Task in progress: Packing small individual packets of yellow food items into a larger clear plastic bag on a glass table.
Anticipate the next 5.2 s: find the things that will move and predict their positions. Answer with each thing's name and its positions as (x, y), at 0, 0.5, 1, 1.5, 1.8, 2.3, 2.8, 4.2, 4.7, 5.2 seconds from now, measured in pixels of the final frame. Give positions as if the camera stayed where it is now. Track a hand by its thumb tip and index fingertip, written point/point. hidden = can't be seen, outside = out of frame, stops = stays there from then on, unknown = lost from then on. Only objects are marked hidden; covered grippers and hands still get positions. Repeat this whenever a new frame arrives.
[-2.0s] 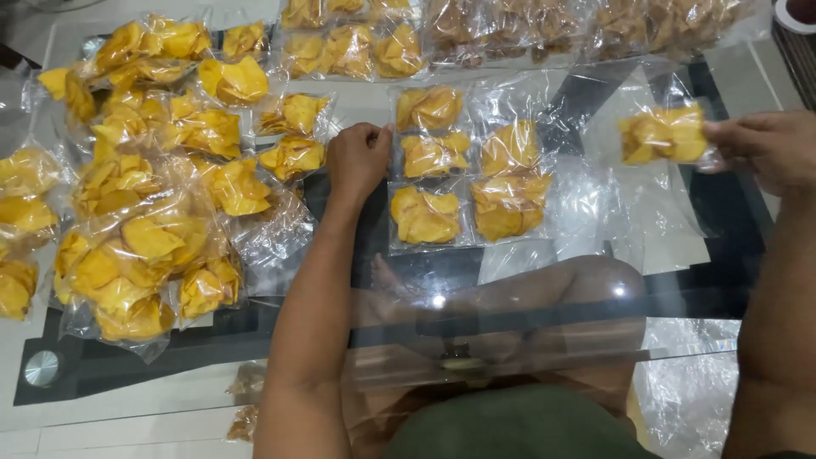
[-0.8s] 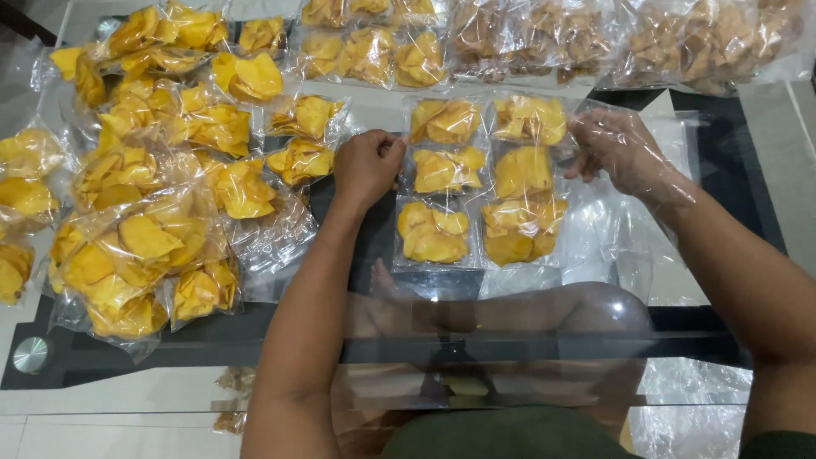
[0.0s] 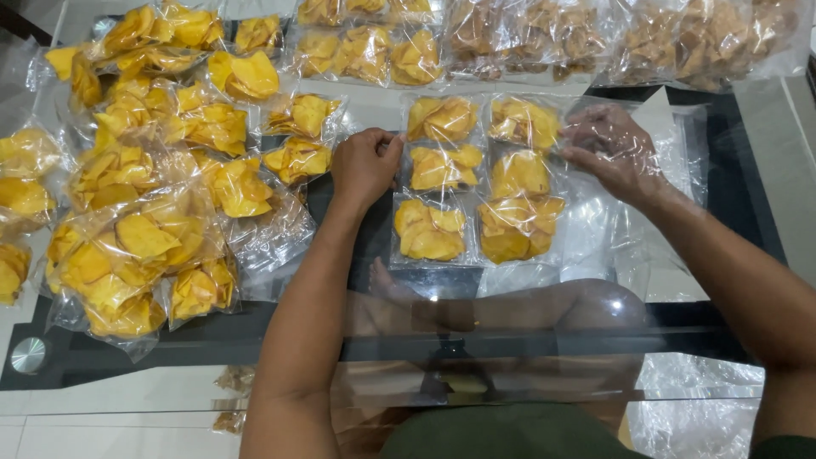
small packet of yellow chips: (523, 122) (518, 120) (516, 128) (567, 234) stops
large clear bag filled with chip packets: (491, 181) (489, 179) (486, 184) (497, 184) (498, 184) (495, 197) (503, 200) (485, 202) (485, 205) (480, 197)
left hand: (398, 140)/(396, 145) (399, 141)/(394, 145) (526, 211)/(508, 156) (543, 282)/(562, 210) (515, 323)/(559, 244) (552, 297)/(545, 310) (531, 315)/(532, 328) (470, 304)/(482, 311) (452, 281)/(469, 294) (531, 304)/(539, 262)
right hand: (550, 151)/(564, 141) (552, 162)/(543, 142) (552, 166)/(545, 136) (624, 191)/(618, 157) (704, 219)/(708, 223) (656, 137)/(665, 122) (659, 187)/(643, 187) (632, 176)/(617, 188) (611, 174)/(614, 192) (597, 183)/(599, 199)

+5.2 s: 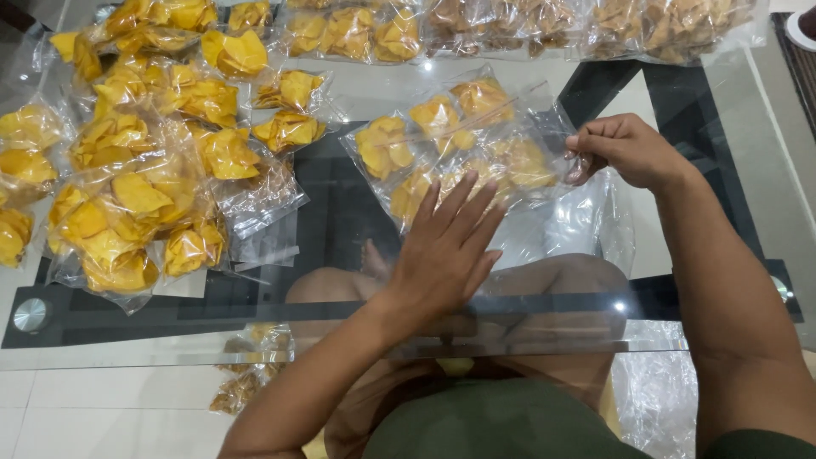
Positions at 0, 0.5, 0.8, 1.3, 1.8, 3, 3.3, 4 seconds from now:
small packet of yellow chips: (523, 162) (523, 162) (523, 162) (523, 162) (523, 162) (567, 88) (519, 113) (485, 97)
large clear bag filled with chip packets: (455, 156) (452, 152) (445, 153) (440, 160) (440, 156) (494, 127) (472, 156) (457, 157)
left hand: (500, 250)/(505, 206) (478, 220)/(452, 169) (469, 225)/(436, 175) (376, 224)/(400, 188) (383, 215)/(386, 187) (388, 168)/(384, 155) (390, 132)/(386, 132) (386, 156)/(377, 142)
right hand: (567, 144)/(570, 160) (575, 117)/(580, 91) (514, 183)/(495, 150) (556, 151)/(524, 142) (544, 163)/(519, 140) (632, 82)/(615, 104) (568, 99)/(559, 118) (510, 137)/(516, 118)

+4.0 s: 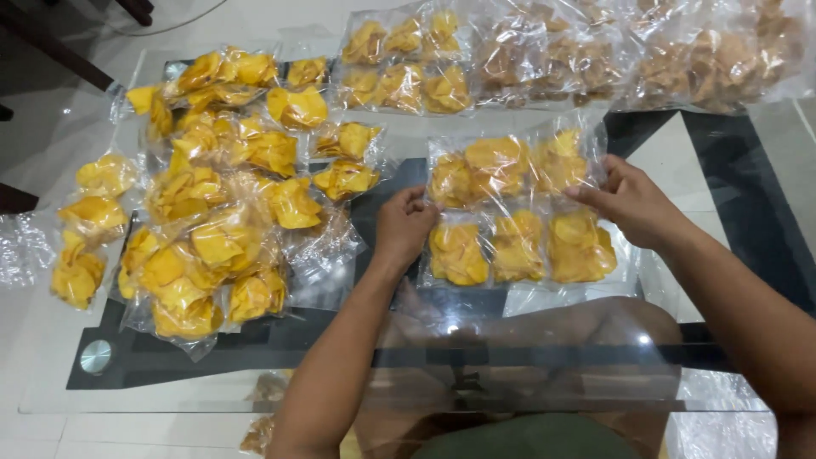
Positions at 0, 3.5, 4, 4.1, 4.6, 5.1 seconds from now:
large clear bag filled with chip packets: (514, 208) (406, 66) stops
left hand: (441, 205)/(430, 190) (388, 242)/(397, 234) (387, 247)/(397, 239) (388, 247)/(398, 239) (403, 252)/(412, 247) (410, 262)/(419, 257)

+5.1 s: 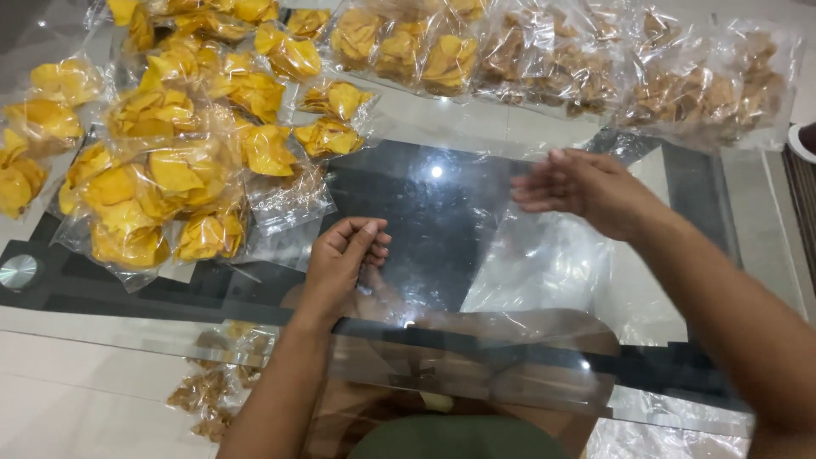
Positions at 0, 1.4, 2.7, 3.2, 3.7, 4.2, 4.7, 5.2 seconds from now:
large empty clear plastic bag: (535, 229) (469, 234) (484, 229) (494, 232) (494, 226) (532, 219) (522, 226) (499, 232)
left hand: (373, 226)/(383, 224) (428, 263)/(394, 217) (405, 328)/(404, 305) (376, 319)/(384, 297) (375, 302)/(375, 289) (401, 319)/(333, 215) (397, 260)/(374, 216) (341, 232)/(333, 210)
right hand: (555, 157)/(532, 179) (572, 253)/(573, 225) (633, 246)/(653, 206) (673, 234)/(683, 203) (625, 246)/(635, 208) (727, 230)/(722, 234) (661, 218)/(659, 206) (624, 223)/(645, 193)

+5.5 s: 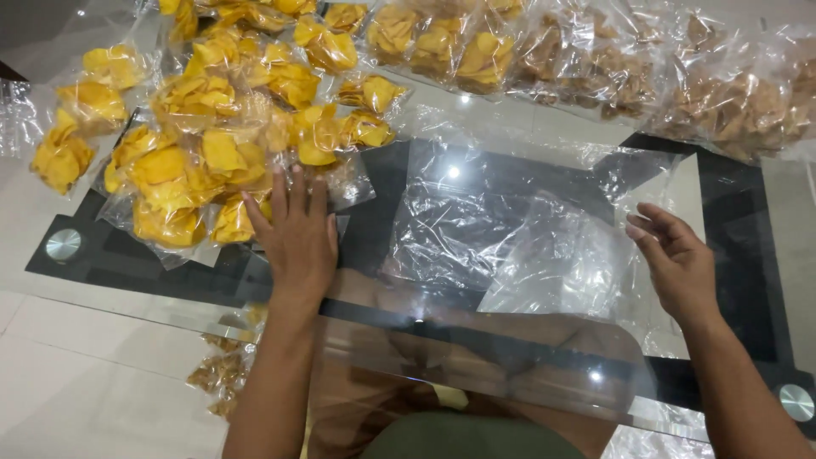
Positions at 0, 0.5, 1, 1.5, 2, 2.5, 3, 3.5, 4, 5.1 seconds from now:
large empty clear plastic bag: (523, 229) (498, 212) (498, 201) stops
small packet of yellow chips: (316, 135) (351, 159) (498, 206) (522, 264) (524, 252) (514, 259) (521, 265) (517, 266) (523, 269) (521, 257)
left hand: (330, 216)/(322, 182) (345, 164)/(343, 154) (488, 133)/(491, 132) (529, 216)/(525, 195) (529, 222)/(529, 208) (525, 220)/(523, 214) (525, 224)/(529, 208) (516, 218)/(524, 211) (513, 214)/(525, 195) (508, 206)/(524, 201)
right hand: (638, 234)/(643, 207) (603, 237)/(624, 189) (591, 202)/(602, 150) (541, 222)/(536, 207) (541, 218)/(544, 204) (525, 224)/(528, 216) (528, 227)/(528, 215) (535, 226)/(531, 215) (538, 221)/(532, 209) (551, 220)/(540, 208)

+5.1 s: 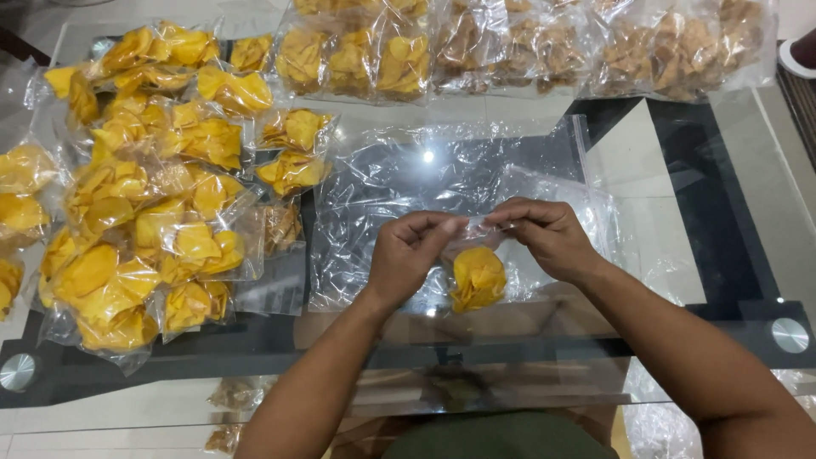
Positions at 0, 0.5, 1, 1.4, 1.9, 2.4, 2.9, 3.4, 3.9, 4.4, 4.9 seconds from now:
small packet of yellow chips: (478, 272) (478, 264) (479, 265) (477, 267) (486, 274) (475, 265) (471, 255) (469, 247) (472, 239) (466, 211) (463, 189)
left hand: (450, 227)/(465, 216) (460, 229)/(463, 214) (468, 236)/(466, 212) (464, 228)/(469, 215) (461, 239)/(474, 216) (438, 235)/(461, 212) (456, 225)/(460, 204) (456, 229)/(458, 205) (465, 231)/(462, 207) (467, 229)/(456, 204) (498, 243)/(497, 214)
right hand: (501, 222)/(487, 214) (506, 215)/(488, 196) (499, 218)/(495, 208) (494, 233)/(489, 209) (500, 227)/(495, 212) (503, 223)/(492, 211) (503, 221)/(492, 213) (504, 220)/(488, 195) (489, 228)/(483, 201) (497, 224)/(511, 218) (494, 214)/(487, 220)

